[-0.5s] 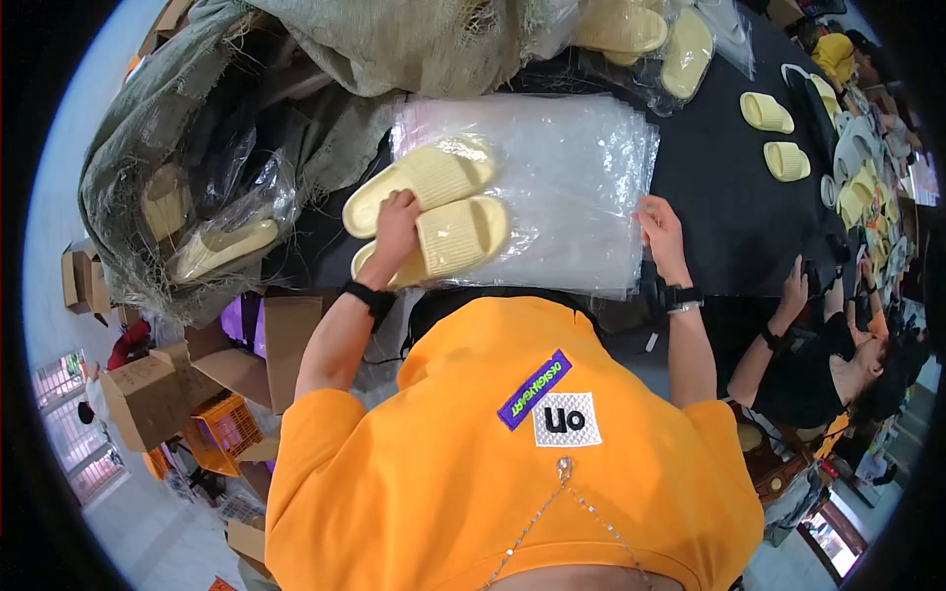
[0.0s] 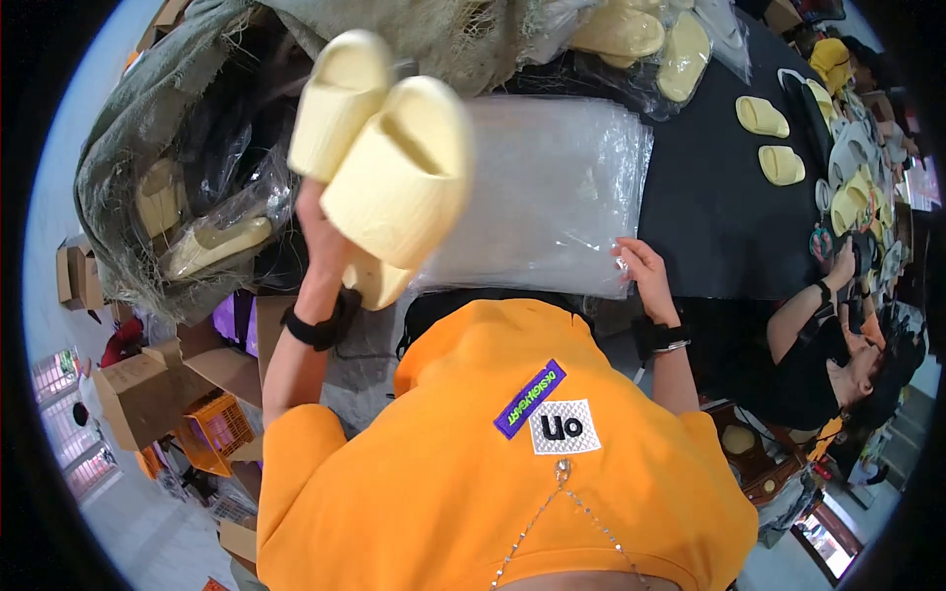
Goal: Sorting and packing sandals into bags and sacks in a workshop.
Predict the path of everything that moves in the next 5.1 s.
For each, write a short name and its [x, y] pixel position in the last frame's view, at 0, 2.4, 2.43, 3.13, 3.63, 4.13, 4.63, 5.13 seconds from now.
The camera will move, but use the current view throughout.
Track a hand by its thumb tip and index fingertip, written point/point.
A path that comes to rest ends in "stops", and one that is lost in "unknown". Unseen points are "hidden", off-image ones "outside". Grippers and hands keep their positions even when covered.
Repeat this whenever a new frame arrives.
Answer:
pair of pale yellow slide sandals: [377, 163] [517, 232] [519, 242] [566, 227] [800, 138] [778, 142] stops
yellow sandals in clear plastic bag: [222, 239] [222, 239] [222, 239] [222, 239] [222, 239] [203, 248] [211, 230] [385, 124]
left hand: [366, 181]/[356, 156] [507, 240]/[517, 230] [519, 244]/[528, 236] [513, 239]/[539, 227] [453, 227]/[459, 211] [268, 186]/[253, 170] [206, 209]/[203, 213] [201, 157]/[227, 137]
right hand: [622, 252]/[616, 242] [607, 270]/[609, 244] [607, 268]/[608, 243] [580, 256]/[584, 219] [756, 176]/[786, 176] [572, 241]/[569, 225] [563, 243]/[560, 230] [556, 205]/[524, 206]

